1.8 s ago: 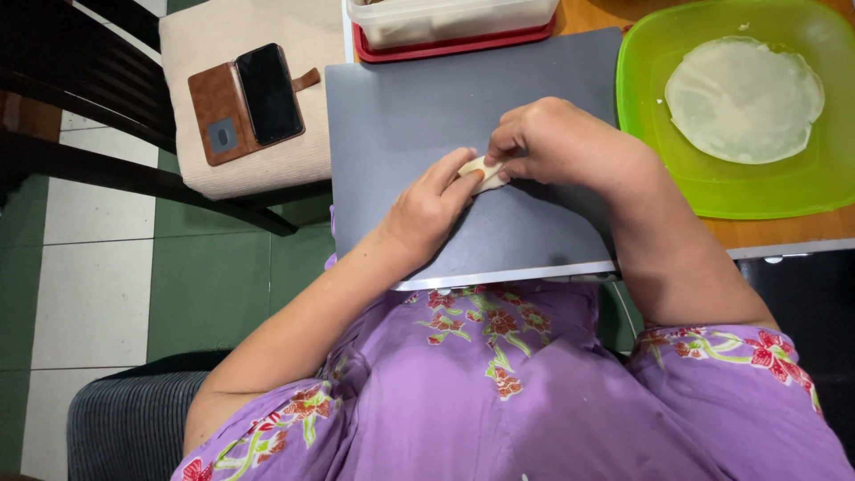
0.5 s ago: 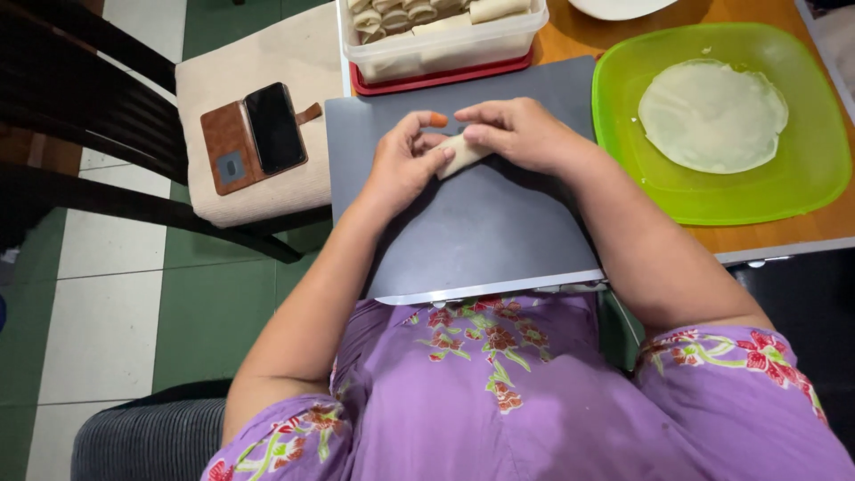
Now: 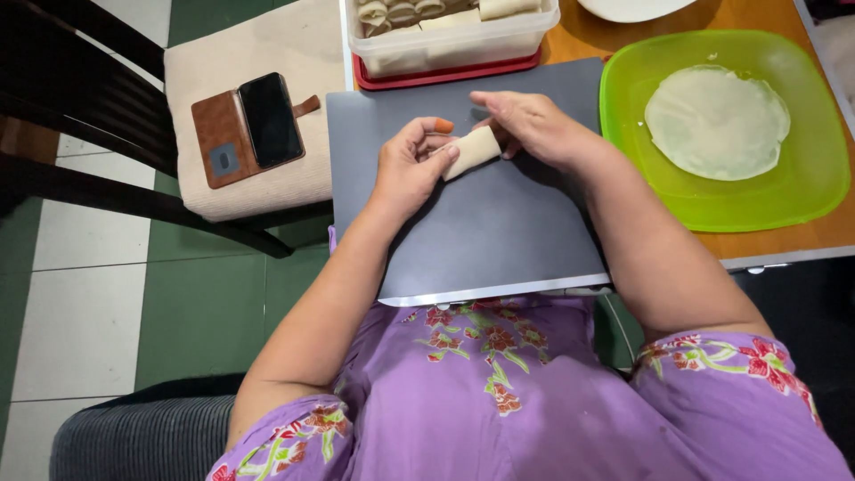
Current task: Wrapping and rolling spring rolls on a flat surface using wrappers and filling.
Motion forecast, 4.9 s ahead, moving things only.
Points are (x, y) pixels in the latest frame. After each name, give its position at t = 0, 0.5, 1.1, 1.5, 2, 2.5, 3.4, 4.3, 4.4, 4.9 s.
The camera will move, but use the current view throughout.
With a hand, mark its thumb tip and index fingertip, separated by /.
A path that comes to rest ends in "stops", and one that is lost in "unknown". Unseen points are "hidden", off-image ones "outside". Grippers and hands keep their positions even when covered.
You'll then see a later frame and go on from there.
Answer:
pale spring roll: (470, 151) (467, 156) outside hidden hidden hidden hidden hidden hidden hidden
left hand: (454, 149)/(449, 128) (465, 159)/(457, 123) outside (448, 8)/outside (450, 18)/(444, 11) (458, 9)/outside outside (499, 17)/(503, 19) (502, 16)/(506, 18) (513, 11)/(507, 17)
right hand: (486, 112)/(471, 109) (479, 137)/(470, 123) (471, 127)/(465, 106) (468, 137)/(462, 114) (467, 144)/(462, 120) (469, 149)/(464, 126) (476, 149)/(472, 131) stops

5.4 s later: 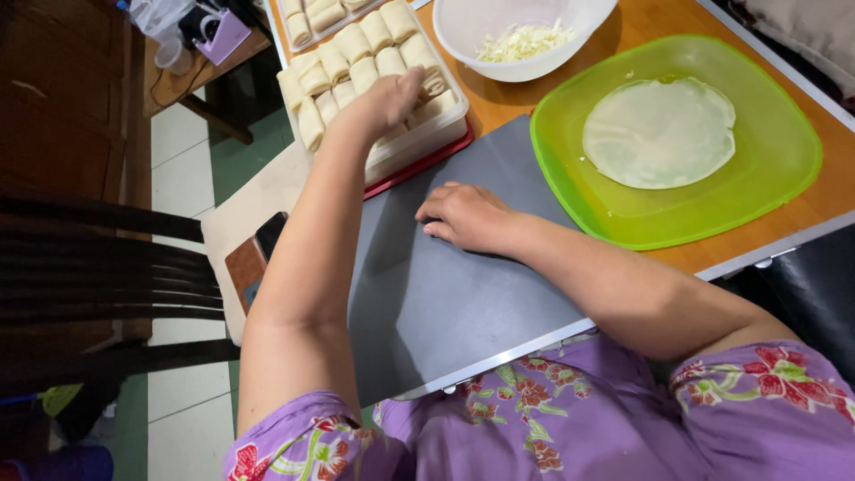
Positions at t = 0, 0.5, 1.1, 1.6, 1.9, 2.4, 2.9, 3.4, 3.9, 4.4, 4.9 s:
left hand: (420, 71)/(418, 101) (409, 91)/(395, 117) (380, 114)/(376, 126) (379, 126)/(373, 137) (354, 135)/(352, 146) (348, 162)/(358, 148) (343, 169)/(350, 149) (344, 166)/(351, 155) (347, 155)/(352, 152) (353, 92)/(355, 88) (380, 72)/(345, 47)

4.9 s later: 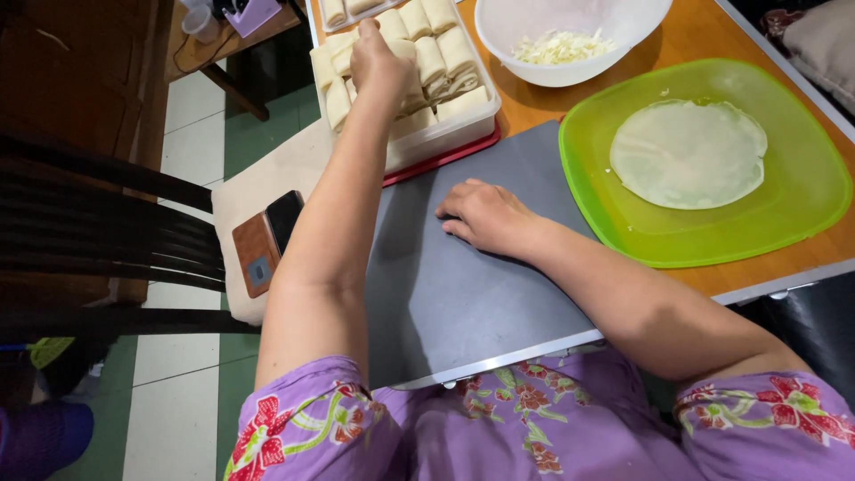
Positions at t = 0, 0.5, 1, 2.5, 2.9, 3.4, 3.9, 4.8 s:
pale spring roll: (399, 53) (402, 99) (451, 184) (446, 186) (448, 195) (454, 192) (414, 158) (355, 130)
left hand: (409, 59)/(377, 30) (394, 97)/(371, 75) (452, 184)/(439, 171) (442, 177)/(454, 163) (454, 190)/(446, 159) (453, 184)/(461, 174) (407, 163)/(401, 145) (348, 118)/(344, 113)
right hand: (447, 228)/(443, 215) (457, 170)/(447, 164) (466, 164)/(461, 154) (469, 161)/(470, 165) (464, 173)/(462, 168) (466, 176)/(464, 169) (462, 156)/(454, 151) (442, 207)/(433, 187)

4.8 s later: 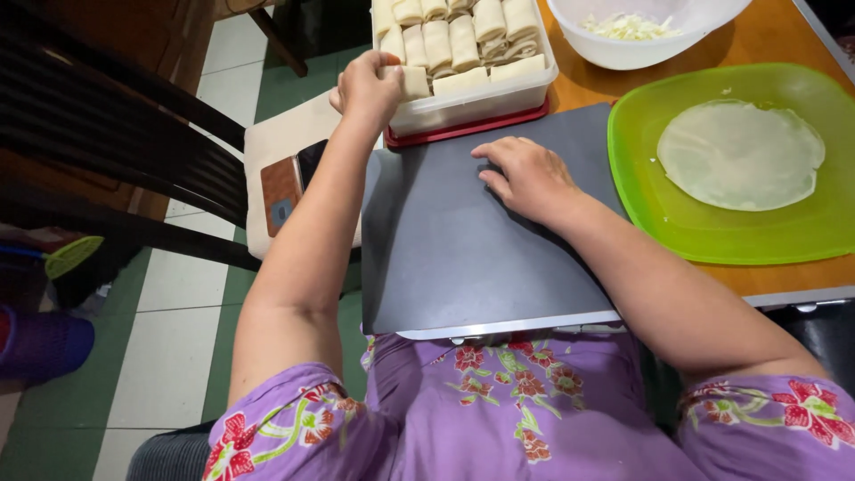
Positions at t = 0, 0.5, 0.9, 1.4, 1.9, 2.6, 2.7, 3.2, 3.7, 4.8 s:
pale spring roll: (405, 83) (411, 89) (412, 88) (415, 91) hidden hidden hidden (382, 95) stops
round spring roll wrapper: (740, 155) (740, 155) (740, 155) (740, 155) (740, 155) (740, 155) (740, 155) (740, 155) (740, 155) (709, 132)
left hand: (400, 70)/(395, 64) (408, 83)/(405, 77) (396, 92)/(410, 81) (418, 78)/(416, 80) (420, 87)/(423, 88) (413, 83)/(427, 64) (426, 71)/(431, 38) (488, 137)/(482, 98) (485, 137)/(483, 102) (664, 191)/(679, 130)
right hand: (484, 176)/(478, 154) (484, 180)/(480, 164) (486, 182)/(482, 169) (488, 184)/(485, 174) (488, 186)/(486, 176) (492, 184)/(490, 173) (493, 183)/(491, 172) (502, 166)/(504, 153) (516, 142)/(516, 124) (724, 160)/(736, 157)

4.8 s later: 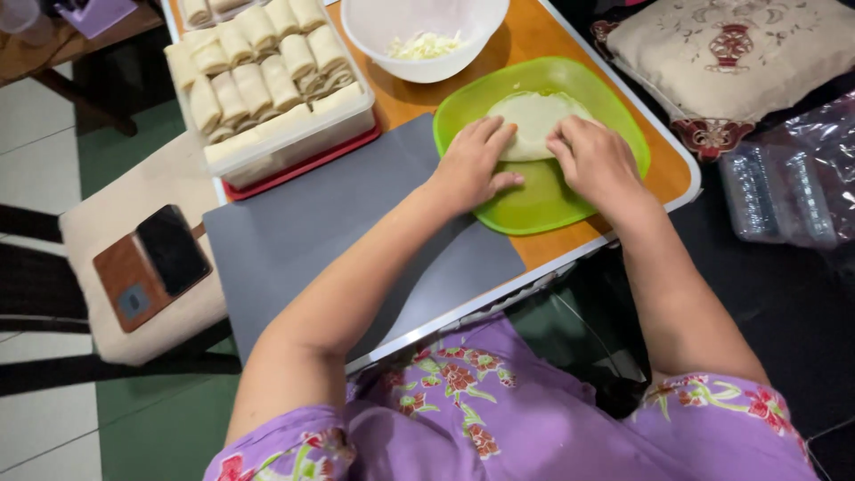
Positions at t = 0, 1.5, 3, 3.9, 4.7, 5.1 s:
round spring roll wrapper: (537, 126) (541, 161) (457, 169) (352, 242) (345, 248) (345, 248)
green plastic plate: (541, 146) (523, 156) (490, 165) stops
left hand: (517, 179)/(511, 127) (525, 222)/(534, 192) (453, 168)/(457, 164) (358, 244)/(347, 219) (393, 294)/(358, 244) (400, 303)/(374, 259)
right hand: (550, 143)/(557, 139) (580, 133)/(566, 136) (481, 123)/(484, 124) (391, 213)/(376, 197) (383, 222)/(380, 212) (393, 230)/(395, 227)

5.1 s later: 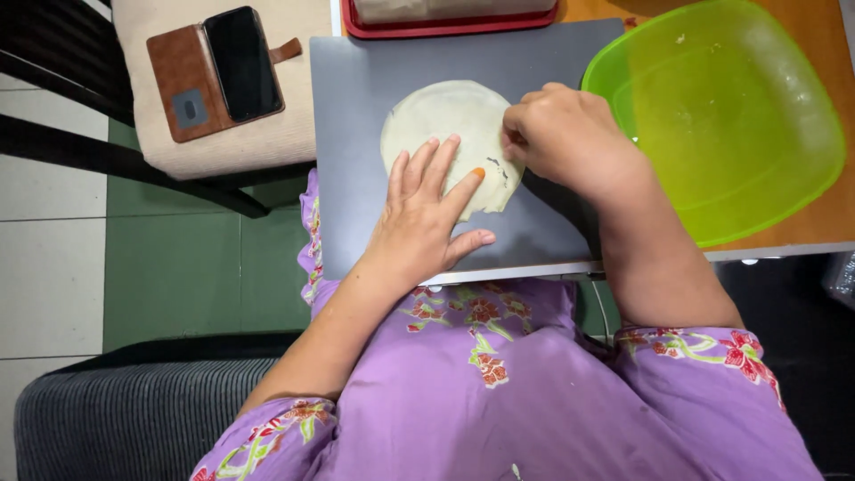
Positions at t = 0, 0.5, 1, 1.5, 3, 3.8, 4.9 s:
left hand: (493, 240)/(480, 176) (480, 219)/(490, 170) (493, 221)/(492, 167) (502, 223)/(494, 158) (500, 226)/(498, 159) (505, 232)/(506, 171) (482, 207)/(492, 174)
right hand: (511, 142)/(514, 137) (512, 134)/(508, 123) (507, 145)/(512, 135) (505, 147)/(511, 144) (502, 156)/(504, 154) (507, 148)/(502, 139) (493, 159)/(485, 149)

